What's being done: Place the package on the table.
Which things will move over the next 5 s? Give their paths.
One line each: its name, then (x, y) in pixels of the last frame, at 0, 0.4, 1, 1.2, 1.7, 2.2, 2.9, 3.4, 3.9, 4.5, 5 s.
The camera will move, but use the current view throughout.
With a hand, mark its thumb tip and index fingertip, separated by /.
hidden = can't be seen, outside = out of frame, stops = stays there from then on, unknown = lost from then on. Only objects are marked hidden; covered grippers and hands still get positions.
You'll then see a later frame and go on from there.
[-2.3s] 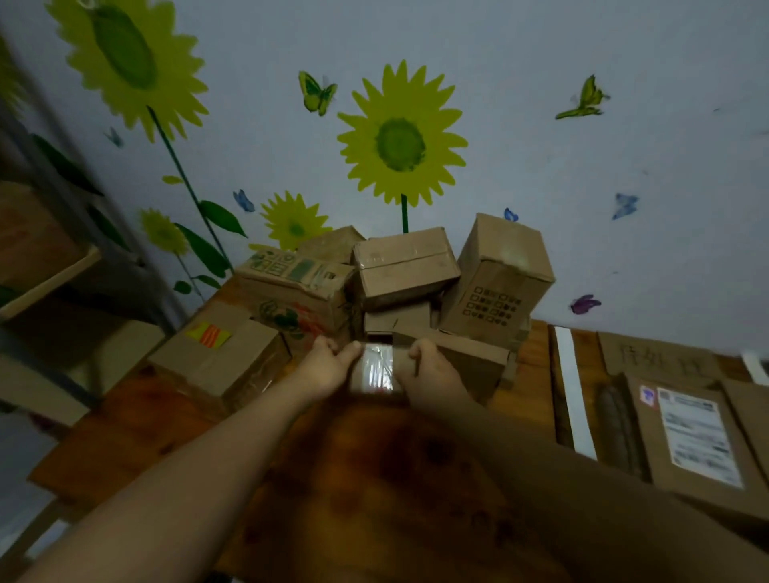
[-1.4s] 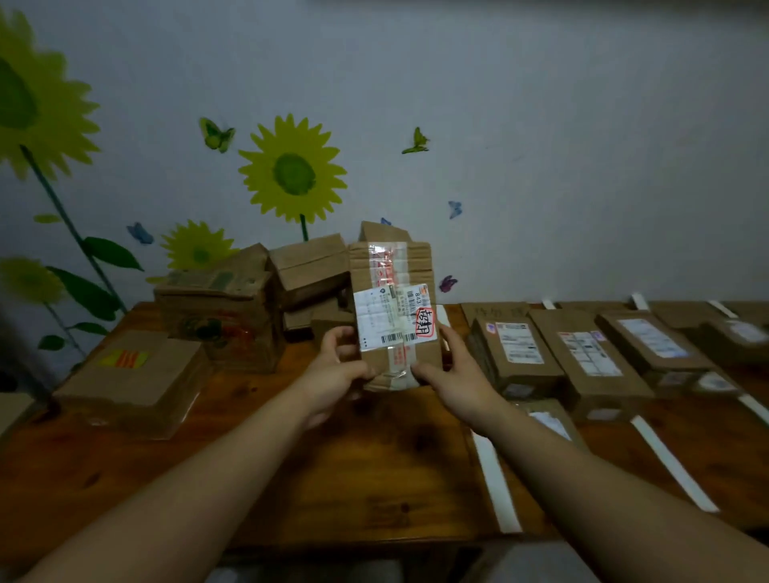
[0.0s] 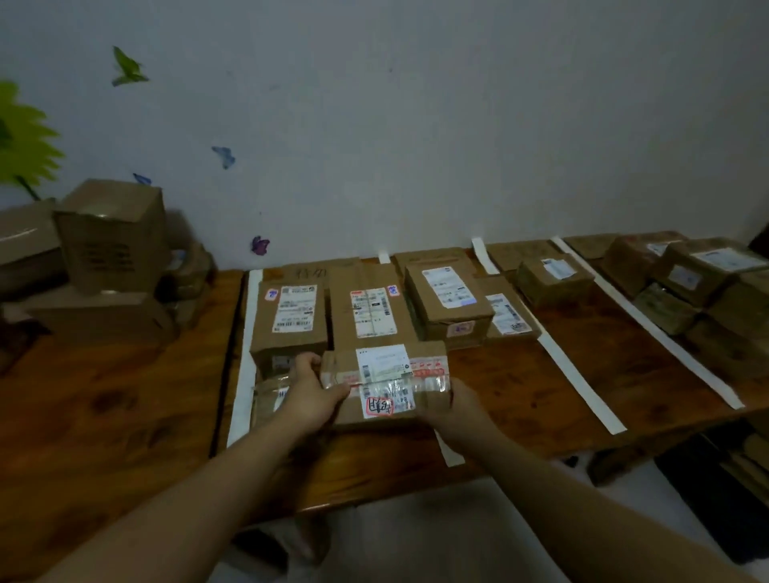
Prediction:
cardboard box with red-printed tape: (387, 382) (396, 407) (379, 407) stops
tall cardboard box with printed symbols: (114, 234) (114, 234) (114, 234) (114, 234) (114, 234) (101, 238) (131, 240) (8, 246) outside (278, 306) (565, 382)
left hand: (350, 387)/(326, 356) (384, 442)/(344, 374) (357, 432)/(328, 375) (342, 418)/(312, 375) (23, 369)/outside outside (47, 203)/(66, 224) outside outside (198, 372)/(215, 305) (520, 418)/(519, 351)
right hand: (411, 407)/(424, 388) (423, 423)/(440, 379) (407, 424)/(419, 383) (395, 412)/(406, 372) (148, 338)/(183, 297) outside/(53, 209) (79, 218)/(117, 216) outside outside (255, 374)/(293, 336) (536, 480)/(600, 384)

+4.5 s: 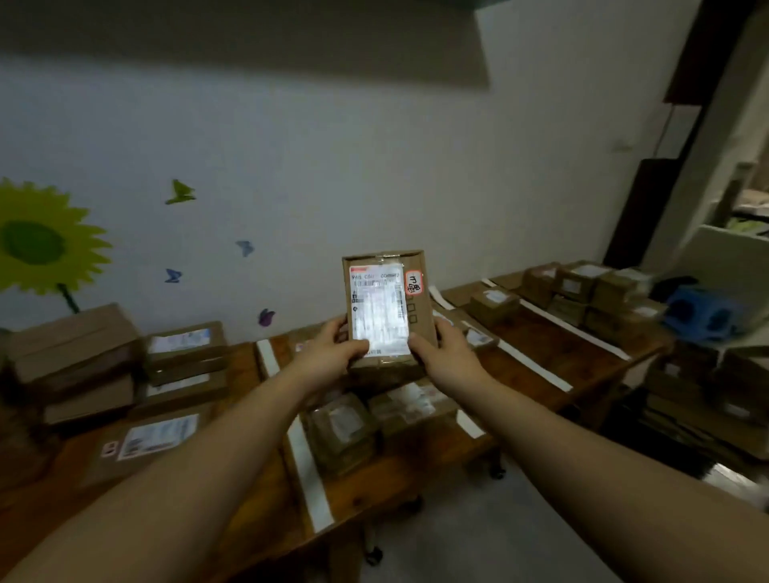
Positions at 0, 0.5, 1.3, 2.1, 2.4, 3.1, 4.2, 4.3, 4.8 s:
tall cardboard box with printed symbols: (388, 309) (529, 328) (487, 307) (475, 303) (472, 296) stops
flat mailer box with two red stickers: (149, 442) (149, 442) (149, 442) (149, 442) (149, 442) (149, 442) (151, 411) (152, 388) (340, 326)
left hand: (368, 343)/(354, 314) (527, 345)/(513, 317) (472, 320)/(460, 309) (460, 315)/(438, 305) (400, 321)/(378, 304) (146, 436)/(96, 422) (92, 441)/(72, 426) (92, 422)/(70, 402) (299, 337)/(284, 318)
right hand: (409, 330)/(411, 316) (546, 368)/(557, 316) (507, 312)/(501, 293) (480, 293)/(477, 289) (433, 288)/(428, 278) (197, 383)/(193, 359) (174, 418)/(188, 385) (176, 399)/(196, 358) (367, 343)/(387, 312)

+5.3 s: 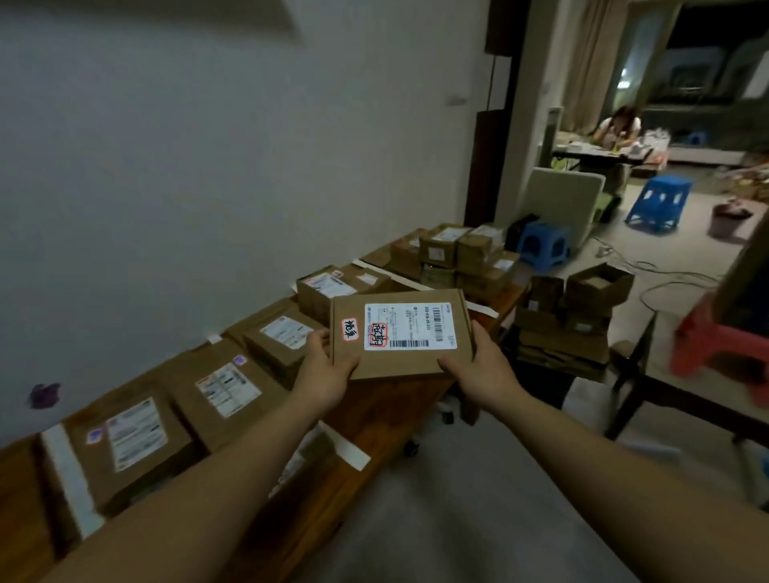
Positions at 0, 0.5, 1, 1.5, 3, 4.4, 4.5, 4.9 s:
flat mailer box with two red stickers: (400, 333) (429, 266) (404, 248) (369, 309) (350, 381) stops
left hand: (356, 347)/(332, 326) (396, 275)/(381, 260) (384, 258)/(366, 250) (356, 335)/(330, 330) (55, 488)/outside outside outside outside
right hand: (436, 353)/(451, 318) (451, 273)/(465, 256) (433, 254)/(433, 235) (400, 308)/(387, 282) (157, 412)/(148, 385) outside outside outside

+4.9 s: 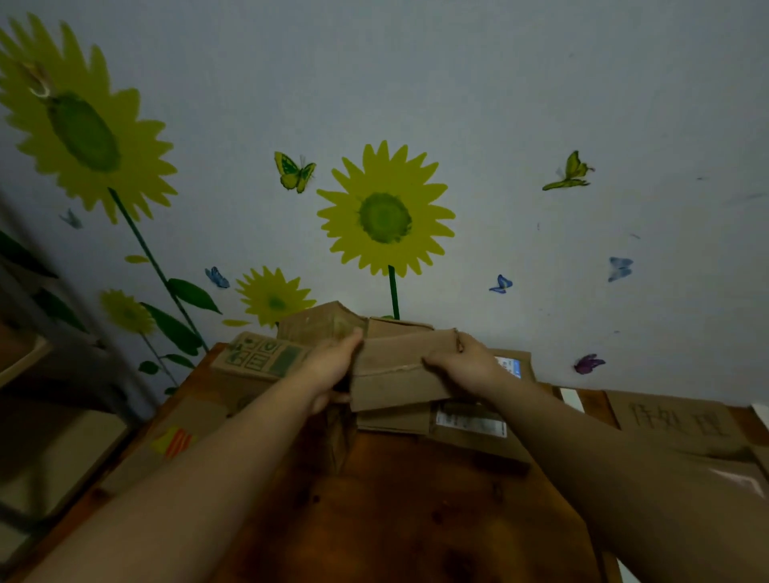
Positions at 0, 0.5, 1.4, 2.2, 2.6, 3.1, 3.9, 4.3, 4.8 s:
clear-taped cardboard box with marked label: (405, 369) (372, 403) outside outside outside outside stops
small cardboard box with blue-cornered label: (514, 365) (514, 365) (514, 365) (514, 365) (514, 365) (514, 365) (474, 381) (476, 374) (474, 386)
left hand: (363, 329)/(360, 347) (294, 369)/(315, 383) outside outside outside outside (371, 481)/(334, 399) (465, 379)/(436, 339) (479, 355)/(462, 364)
right hand: (420, 348)/(450, 330) (434, 415)/(451, 379) unknown

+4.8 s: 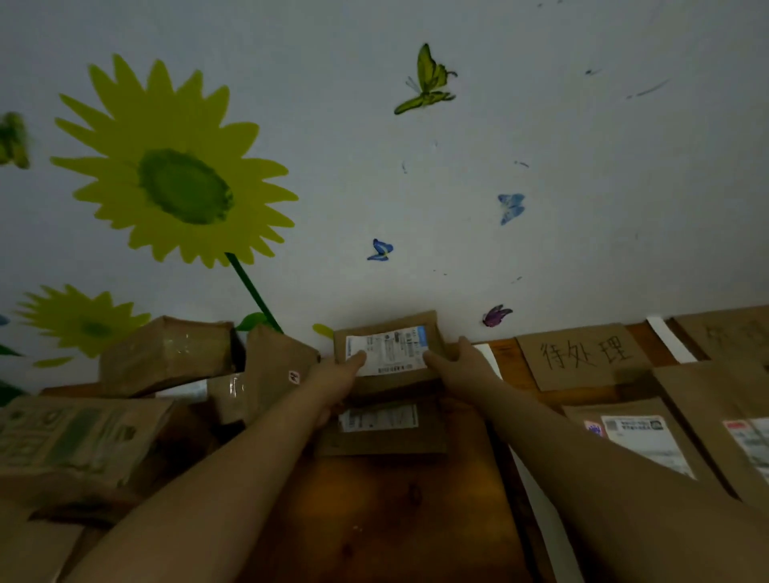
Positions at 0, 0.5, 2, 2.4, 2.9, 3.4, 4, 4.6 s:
small cardboard box with blue-cornered label: (389, 356) (385, 296) outside outside outside outside outside outside
left hand: (366, 346)/(354, 354) (303, 395)/(263, 339) unknown
right hand: (425, 354)/(455, 340) (426, 386)/(467, 295) unknown

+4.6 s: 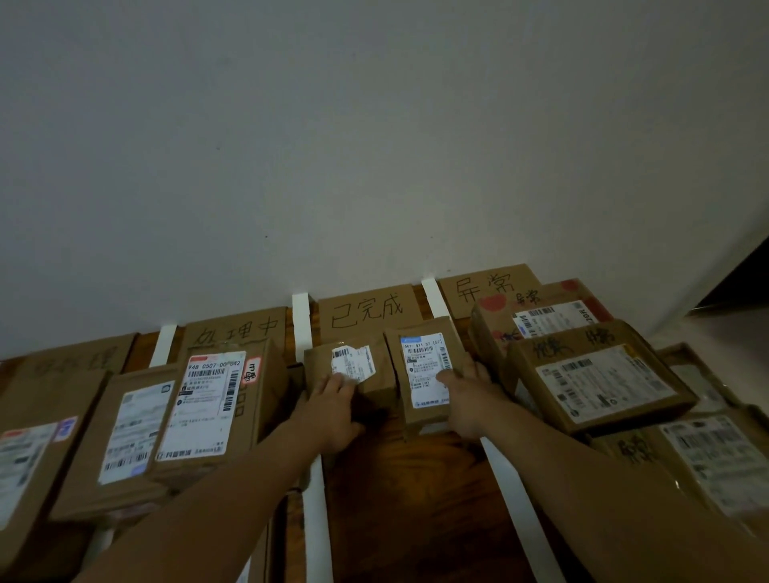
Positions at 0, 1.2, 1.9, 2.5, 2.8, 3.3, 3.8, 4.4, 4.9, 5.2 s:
left hand: (366, 422)/(357, 371) outside outside outside outside outside outside unknown
right hand: (446, 419)/(437, 366) outside outside outside outside outside outside unknown

